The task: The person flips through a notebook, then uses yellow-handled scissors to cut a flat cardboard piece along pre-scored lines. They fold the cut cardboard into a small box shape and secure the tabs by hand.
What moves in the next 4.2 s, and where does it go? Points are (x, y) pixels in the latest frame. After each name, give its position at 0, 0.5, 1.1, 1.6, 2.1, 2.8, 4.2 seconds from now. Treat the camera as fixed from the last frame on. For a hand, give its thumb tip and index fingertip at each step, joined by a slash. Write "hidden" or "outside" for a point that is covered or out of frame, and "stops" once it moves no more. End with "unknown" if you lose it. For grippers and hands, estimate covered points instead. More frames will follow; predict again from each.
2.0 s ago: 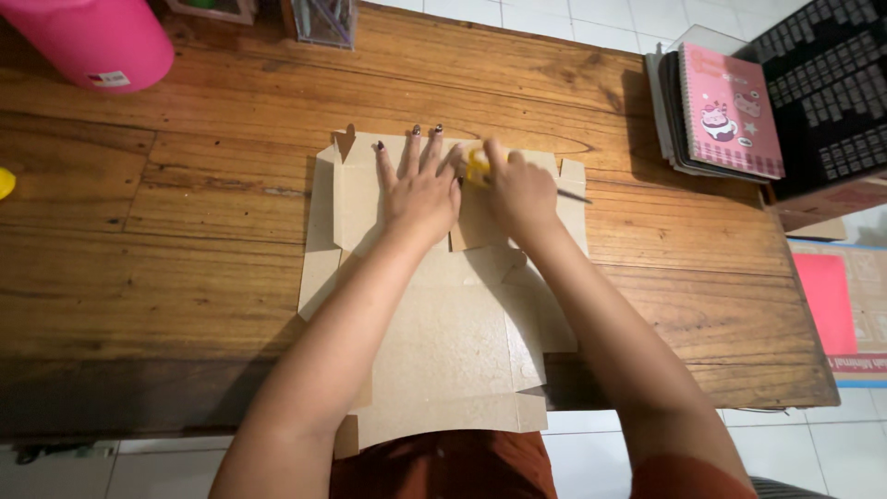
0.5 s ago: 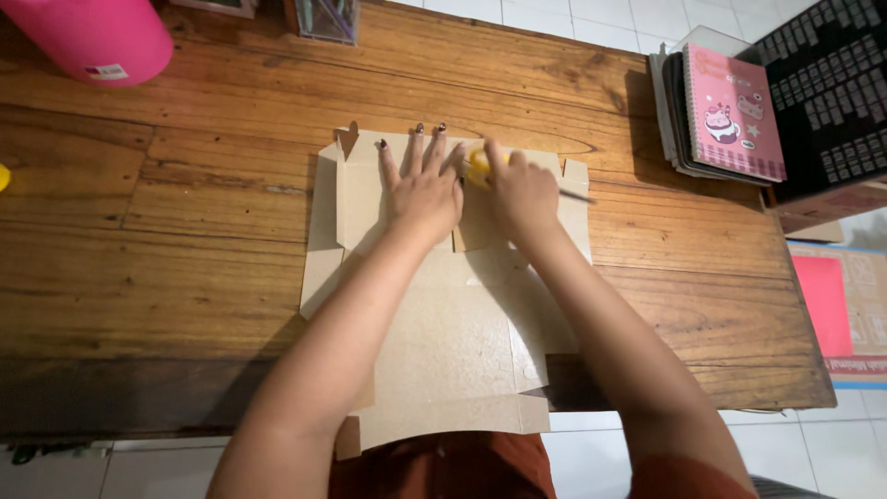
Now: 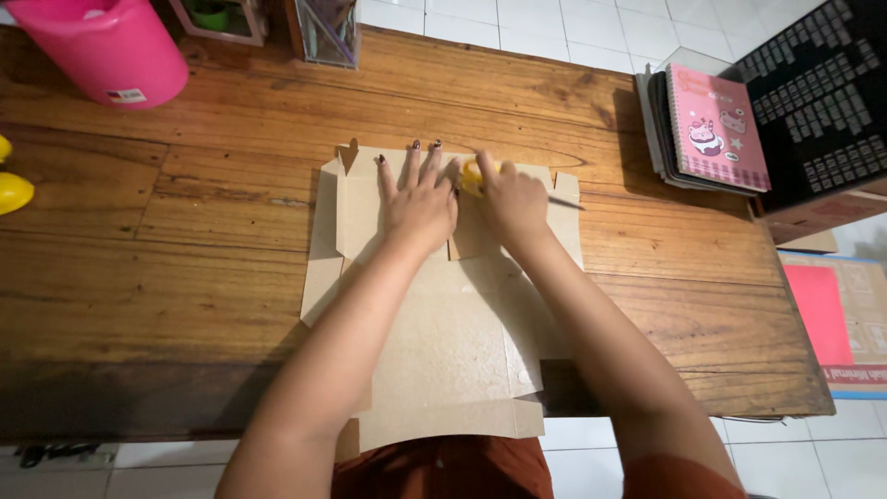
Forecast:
yellow-handled scissors: (507, 187) (529, 235) (564, 243) (540, 271) (566, 240) (554, 222) (547, 235)
brown cardboard box blank with folded flaps: (430, 291) (428, 289) (443, 220) (445, 221) (437, 224) stops
left hand: (451, 195)/(453, 157) (463, 204)/(441, 142) (500, 207)/(504, 155) (478, 249)/(497, 187) (482, 222)/(482, 187) (484, 222)/(486, 181) (483, 224)/(485, 180)
right hand: (488, 184)/(484, 153) (500, 238)/(508, 199) (527, 232)/(532, 228) (518, 273)/(523, 212) (525, 251)/(543, 197) (530, 225)/(528, 196) (527, 234)/(523, 205)

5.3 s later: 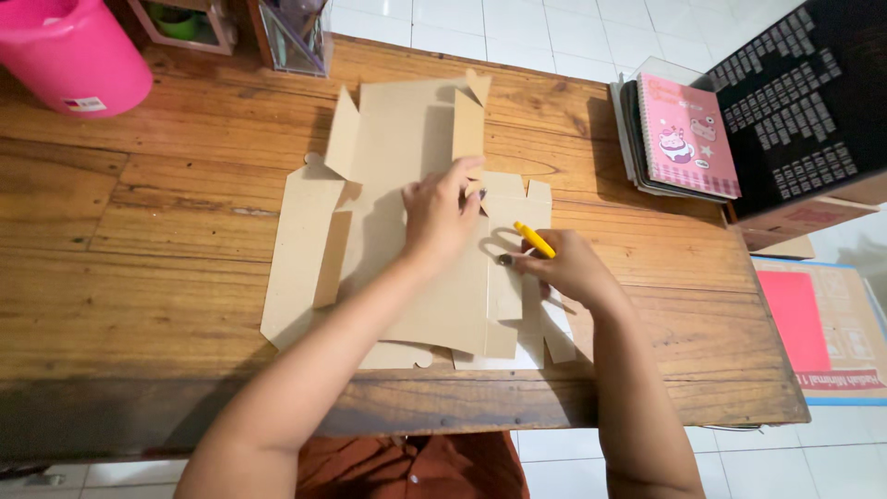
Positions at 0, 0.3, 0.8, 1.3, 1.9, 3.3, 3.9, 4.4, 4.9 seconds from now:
yellow-handled scissors: (554, 261) (557, 239) (510, 286) (552, 249) (533, 219) (529, 180) (531, 216) (533, 237) (534, 262)
brown cardboard box blank with folded flaps: (409, 215) (438, 184) (421, 177) (415, 170) (418, 166) (417, 168) (421, 169) (418, 166) (417, 162)
left hand: (475, 197)/(478, 161) (488, 246)/(492, 197) (463, 228)/(464, 189) (470, 205)/(463, 165) stops
right hand: (515, 258)/(522, 258) (527, 228)/(533, 229) (493, 285)/(487, 227) (502, 260)/(522, 197) (497, 220)/(505, 195) (505, 184)/(504, 161) (507, 215)/(506, 194) (511, 237)/(507, 218) (516, 260)/(510, 241)

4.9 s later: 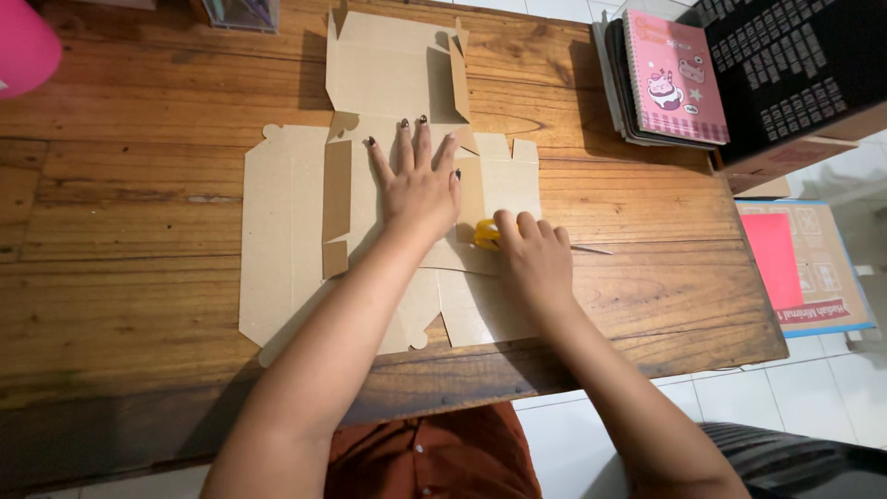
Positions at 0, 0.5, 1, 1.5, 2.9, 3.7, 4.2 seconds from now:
yellow-handled scissors: (528, 240) (529, 248) (520, 184) (560, 269) (532, 261) (536, 273) (531, 274)
left hand: (452, 178)/(447, 134) (453, 179)/(448, 136) (455, 180)/(448, 136) (464, 239)/(471, 187) (456, 258)/(473, 191) (468, 259)/(475, 191) (466, 258)/(475, 193)
right hand: (508, 239)/(502, 219) (508, 242)/(502, 223) (497, 183)/(496, 158) (524, 257)/(541, 224) (512, 257)/(504, 231) (506, 261)/(509, 237) (513, 273)/(504, 243)

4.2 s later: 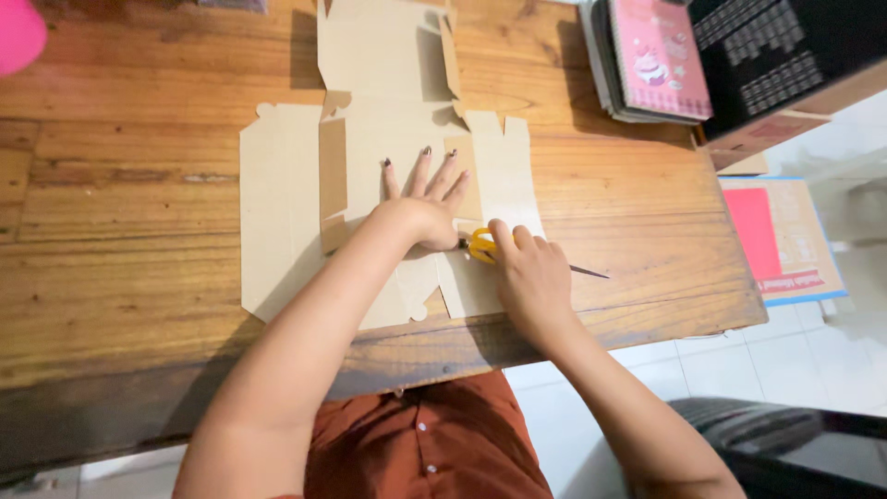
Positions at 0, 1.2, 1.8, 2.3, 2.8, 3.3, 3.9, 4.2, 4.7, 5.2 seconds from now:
yellow-handled scissors: (524, 256) (513, 220) (533, 252) stops
brown cardboard box blank with folded flaps: (394, 119) (404, 147) (412, 76) (402, 51) (337, 62) (343, 277) (333, 269) (331, 262) (330, 264) (319, 271)
left hand: (459, 240)/(467, 175) (447, 174)/(433, 172) (497, 257)/(477, 227) (494, 253)/(476, 227) (490, 241)/(471, 222) (469, 213)/(463, 191) (472, 202)/(469, 181) (476, 203)/(476, 179) (465, 206)/(454, 193) (471, 203)/(460, 182)
right hand: (506, 255)/(497, 225) (473, 206)/(486, 207) (538, 186)/(537, 187) (540, 200)/(542, 202) (527, 204)/(533, 204) (512, 202)/(510, 188) (508, 203)/(504, 191) (507, 199)/(504, 190) (507, 206)/(504, 196) (499, 207)/(496, 197)

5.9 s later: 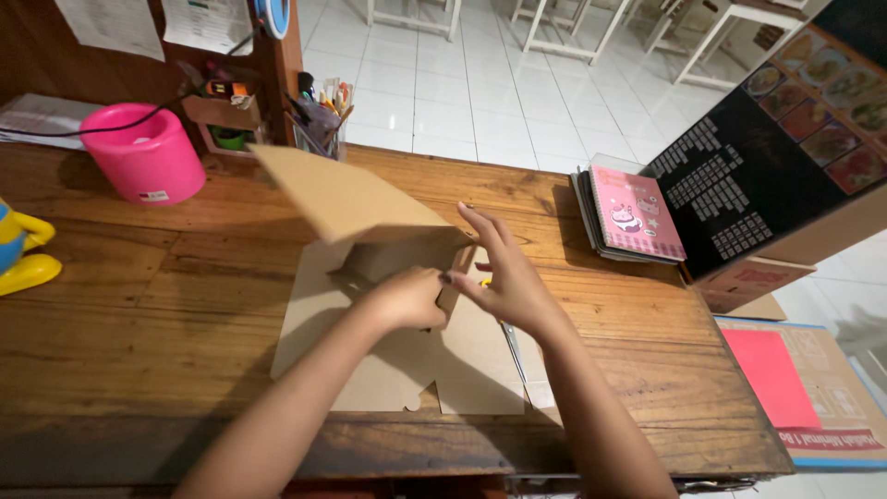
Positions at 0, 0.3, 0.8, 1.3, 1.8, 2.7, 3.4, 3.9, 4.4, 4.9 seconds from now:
brown cardboard box blank with folded flaps: (388, 236) (407, 219) (416, 224) (420, 227) (434, 196) (438, 209) (431, 213) (357, 263) (357, 279) (335, 281)
left hand: (435, 316)/(431, 314) (449, 313)/(439, 300) (435, 194)/(431, 191) (444, 199)/(444, 196) (449, 193)/(451, 180) (455, 192)/(459, 184) (448, 205)/(453, 195) (380, 244)/(424, 211) (378, 247)/(405, 238) (401, 224)/(405, 230)
right hand: (449, 284)/(462, 207) (450, 253)/(469, 194) (478, 241)/(474, 205) (486, 236)/(484, 228) (469, 205)/(486, 203) (479, 196)/(496, 195) (499, 214)/(482, 191) (487, 215)/(477, 170) (468, 230)/(461, 201) (450, 223)/(456, 183)

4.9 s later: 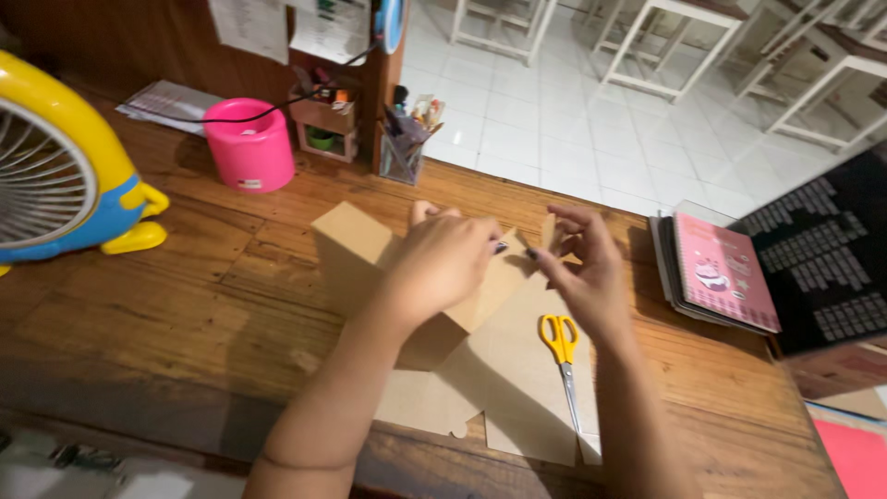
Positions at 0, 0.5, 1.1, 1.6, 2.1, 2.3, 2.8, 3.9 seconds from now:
brown cardboard box blank with folded flaps: (416, 288) (428, 284) (426, 285) (422, 287) (427, 290) (426, 292) (479, 239) (520, 237)
left hand: (492, 243)/(492, 249) (485, 244)/(476, 254) (482, 245)/(474, 260) (486, 242)/(484, 251) (495, 252)/(505, 248) (499, 252)/(509, 248) (496, 267)/(519, 235) (511, 191)/(514, 189)
right hand: (539, 249)/(552, 210) (542, 247)/(537, 227) (539, 272)/(513, 257) (531, 277)/(516, 262) (528, 296)/(526, 275) (522, 290)/(528, 255) (673, 219)/(643, 196) (649, 236)/(639, 221)

